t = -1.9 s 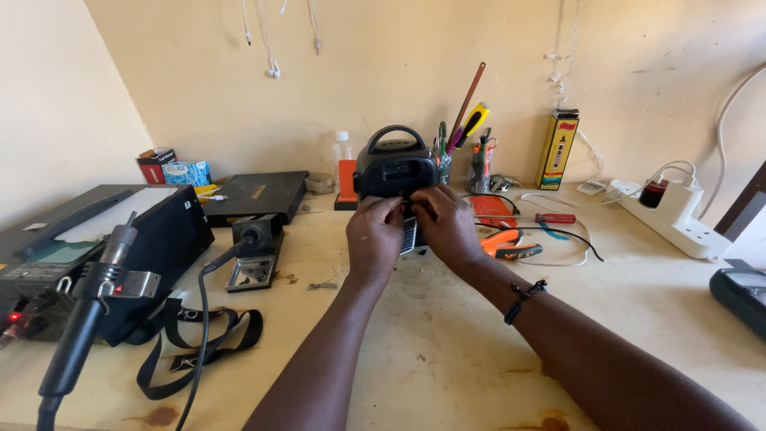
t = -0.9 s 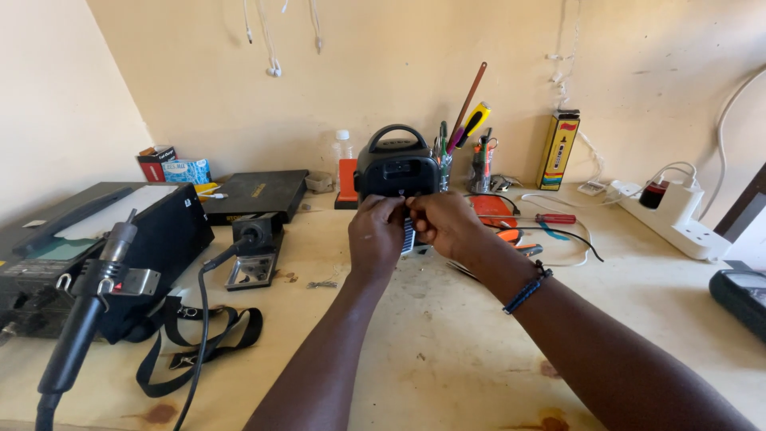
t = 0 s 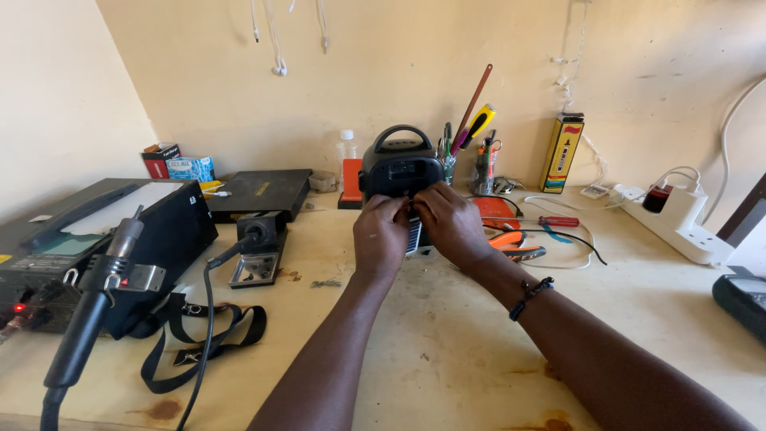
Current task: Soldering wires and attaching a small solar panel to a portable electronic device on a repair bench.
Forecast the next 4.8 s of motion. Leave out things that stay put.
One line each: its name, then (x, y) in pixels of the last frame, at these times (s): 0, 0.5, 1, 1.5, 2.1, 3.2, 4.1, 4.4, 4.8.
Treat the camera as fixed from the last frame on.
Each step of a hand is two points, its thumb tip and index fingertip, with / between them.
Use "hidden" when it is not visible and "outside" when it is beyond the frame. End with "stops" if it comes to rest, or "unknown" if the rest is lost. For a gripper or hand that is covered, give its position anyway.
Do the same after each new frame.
left hand: (405, 207)/(409, 200) (402, 209)/(408, 200) (402, 209)/(407, 198) (406, 200)/(413, 207) (412, 197)/(395, 212) (406, 202)/(406, 205) stops

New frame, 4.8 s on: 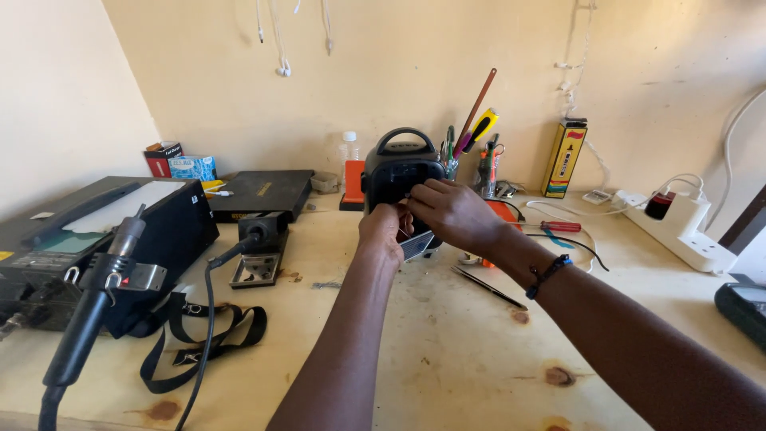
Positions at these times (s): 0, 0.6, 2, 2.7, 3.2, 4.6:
left hand: (405, 207)/(408, 209) (398, 204)/(386, 209) (403, 206)/(407, 196) (404, 205)/(408, 198) (400, 210)/(405, 198) (390, 231)/(396, 221)
right hand: (411, 208)/(409, 206) (400, 202)/(414, 205) (422, 201)/(429, 208) (422, 202)/(414, 195) (448, 233)/(426, 219) (460, 231)/(451, 222)

